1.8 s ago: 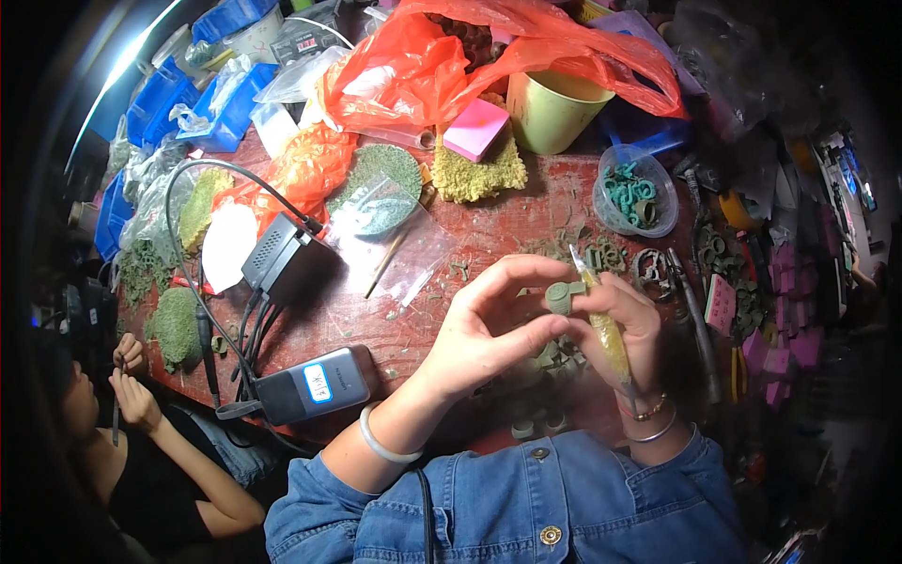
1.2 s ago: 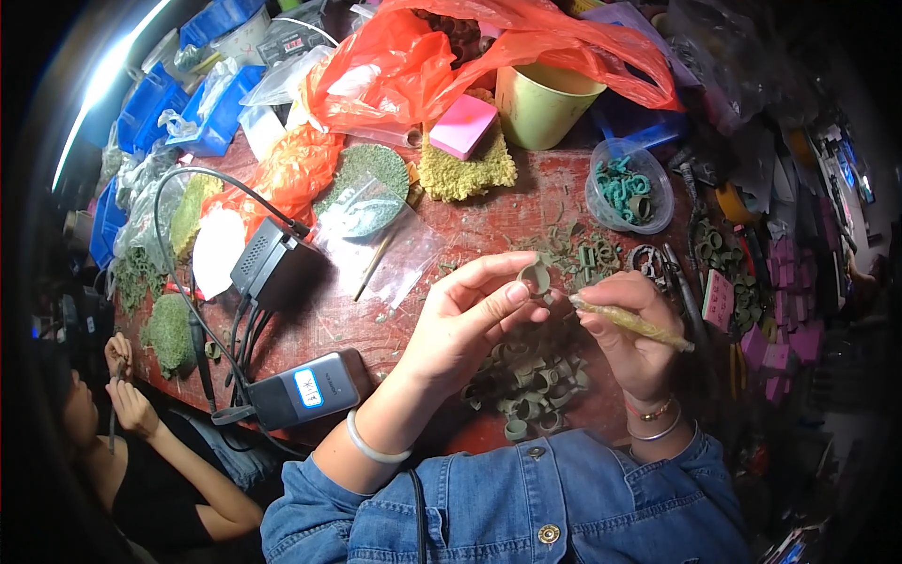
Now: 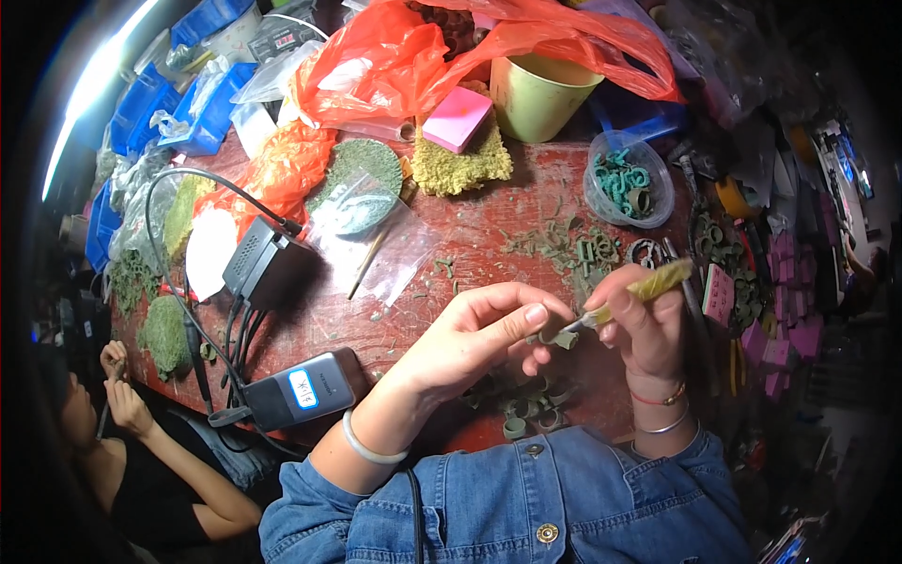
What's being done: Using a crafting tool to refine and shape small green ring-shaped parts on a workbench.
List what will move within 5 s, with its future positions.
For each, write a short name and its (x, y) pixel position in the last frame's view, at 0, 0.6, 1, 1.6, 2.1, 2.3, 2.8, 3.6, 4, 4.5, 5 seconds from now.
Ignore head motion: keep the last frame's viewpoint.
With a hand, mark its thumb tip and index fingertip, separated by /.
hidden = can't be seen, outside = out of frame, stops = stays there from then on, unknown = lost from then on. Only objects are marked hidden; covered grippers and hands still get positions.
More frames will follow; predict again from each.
craft knife with yellow wrapped handle: (640, 292) (642, 295) (640, 290) (642, 289) (660, 281) (650, 302) (642, 318) (596, 335) (609, 310) (561, 263) (562, 267)
small green wax ring: (555, 333) (551, 321) (552, 322) (557, 333) (538, 293) (537, 297) (536, 302) (536, 304) (493, 274) hidden hidden
left hand: (538, 304)/(561, 313) (532, 298)/(556, 303) (526, 298)/(556, 303) (535, 308)/(563, 312) (541, 318)/(538, 269) (543, 319)/(546, 271) (544, 330)/(544, 280) (534, 323)/(544, 280) (505, 293)/(500, 259) (506, 289)/(500, 254) (473, 261)/(470, 252)
right hand: (612, 295)/(594, 299) (604, 298)/(590, 296) (614, 294)/(593, 293) (622, 300)/(596, 299) (633, 281)/(612, 274) (593, 309)/(600, 288) (581, 319)/(591, 301) (540, 335)/(555, 307) (568, 290)/(576, 260) (588, 266)/(589, 248) (590, 264)/(592, 247)

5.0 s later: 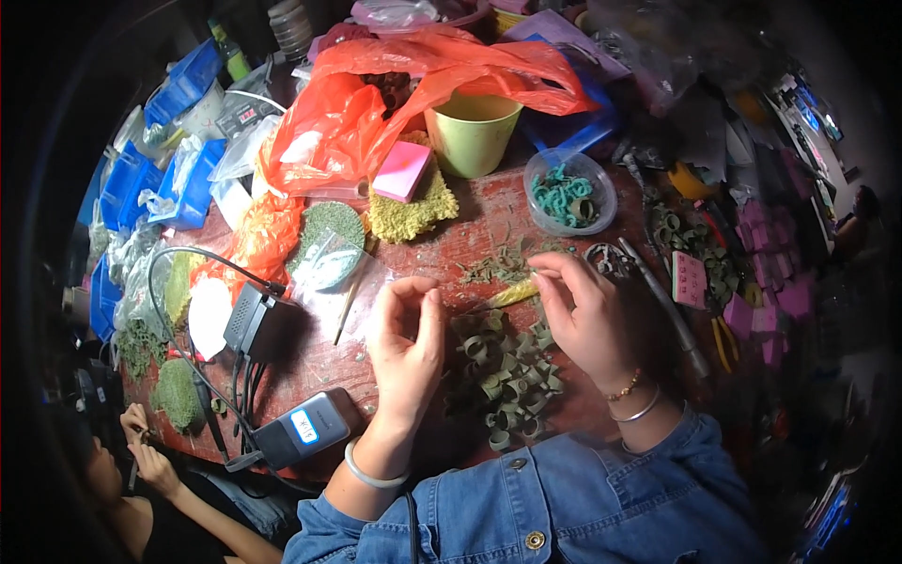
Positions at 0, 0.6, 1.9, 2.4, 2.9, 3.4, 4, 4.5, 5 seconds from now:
left hand: (434, 295)/(431, 287) (283, 447)/(284, 413) (406, 421)/(394, 455) (425, 419)/(406, 453) (423, 422)/(406, 454) (433, 360)/(427, 342) (438, 309)/(429, 300) (455, 322)/(445, 307) (449, 327)/(441, 311)
right hand: (542, 277)/(540, 261) (602, 405)/(625, 430) (592, 423)/(605, 432) unknown

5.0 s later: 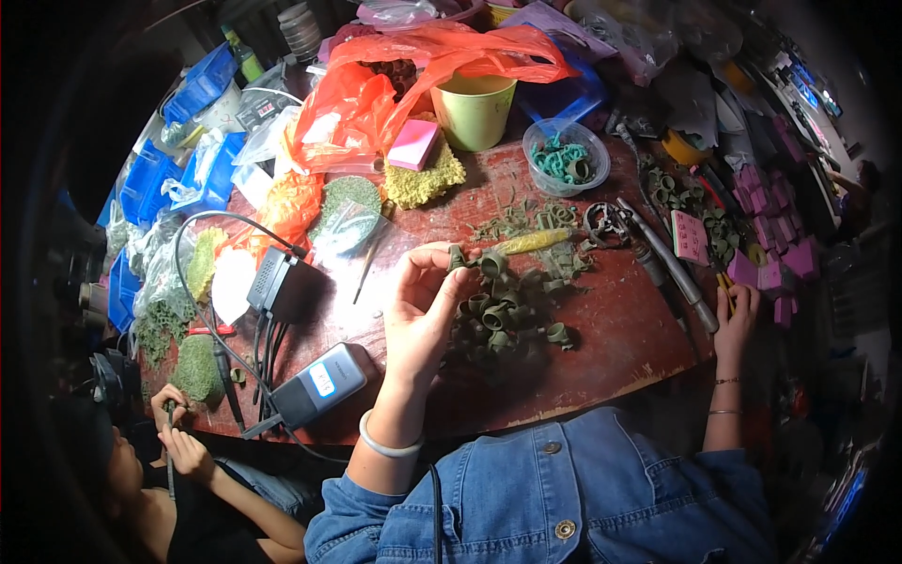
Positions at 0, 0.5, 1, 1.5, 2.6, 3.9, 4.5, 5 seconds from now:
small green wax ring: (459, 259) (463, 263) (459, 262) (469, 267) (480, 267) hidden hidden hidden
left hand: (461, 277)/(453, 262) (469, 284)/(446, 257) (452, 271)/(460, 253) (465, 278)/(467, 259) (479, 284)/(478, 251) (402, 312)/(406, 304) (400, 318)/(407, 301) (526, 446)/(550, 436)

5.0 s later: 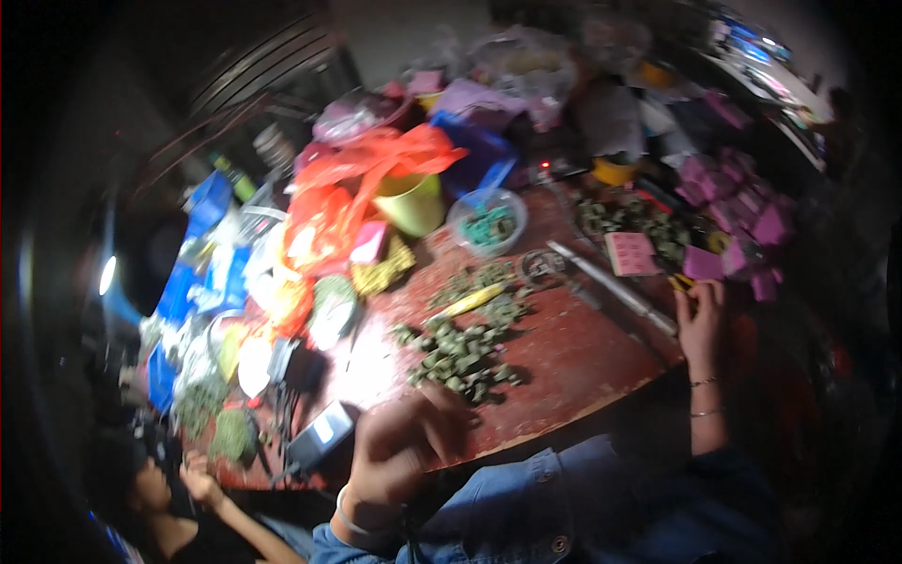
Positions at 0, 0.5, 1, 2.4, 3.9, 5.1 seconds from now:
pile of green wax rings: (459, 355) (459, 355) (459, 355) (459, 355) (408, 393) (387, 388)
left hand: (435, 460)/(448, 451) outside outside (491, 473)/(487, 461) (499, 444)/(480, 382) (504, 416)/(509, 381)
right hand: (682, 293)/(694, 296) (684, 287)/(694, 293) (678, 295)/(690, 295) (672, 297)/(684, 299) (460, 324)/(449, 312) (648, 270)/(647, 262)

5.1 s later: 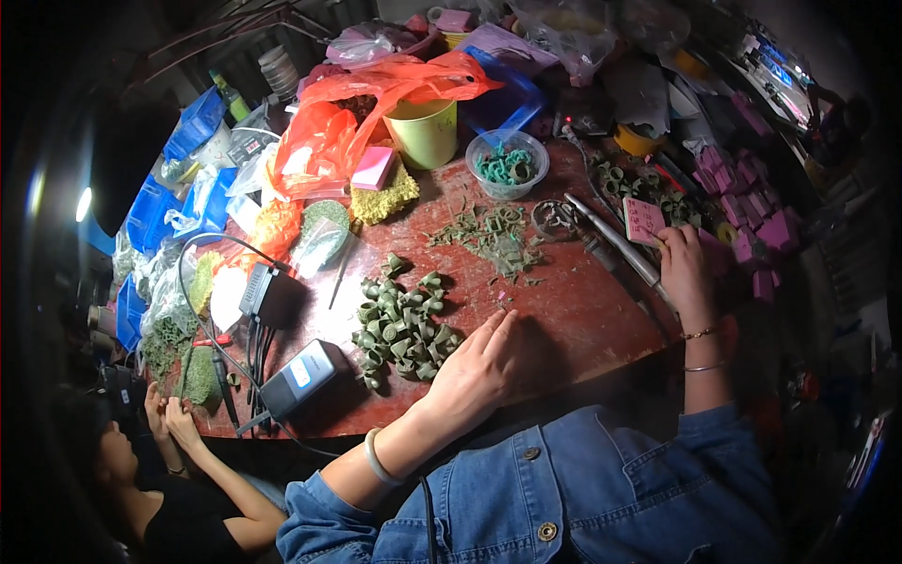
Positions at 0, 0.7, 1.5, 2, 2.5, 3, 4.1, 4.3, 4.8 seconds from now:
heap of green wax scraps: (490, 235) (490, 235) (490, 235) (493, 227) (494, 237) (485, 235) (522, 235) (516, 241) hidden
left hand: (504, 368)/(515, 331) (489, 296)/(482, 287) (570, 415)/(585, 403) (518, 269)/(517, 243) (462, 248)/(455, 215) (488, 205)/(460, 183) (551, 244)/(534, 196) (536, 241)/(536, 218) (530, 248)/(523, 225)
right hand: (663, 245)/(664, 237) (522, 302)/(516, 288) (528, 229)/(534, 227) (736, 350)/(738, 349) (575, 315)/(575, 293) (536, 304)/(538, 270) (596, 284)/(603, 260) stops

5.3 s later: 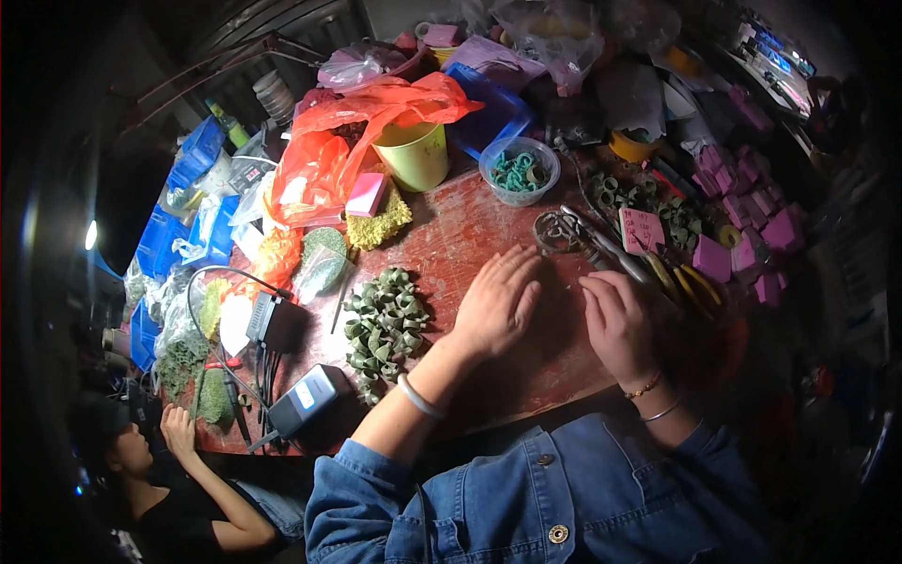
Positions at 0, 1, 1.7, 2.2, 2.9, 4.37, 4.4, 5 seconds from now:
left hand: (534, 288)/(535, 254) (553, 309)/(551, 263) (494, 269)/(492, 242) (381, 251)/(373, 237) (475, 258)/(447, 224) (479, 216)/(443, 184) (487, 220)/(454, 184) (495, 212)/(487, 181)
right hand: (590, 294)/(589, 279) (604, 327)/(598, 317) (646, 421)/(661, 420) (632, 421)/(644, 416) (618, 426)/(630, 420) (609, 425)/(620, 422) stops

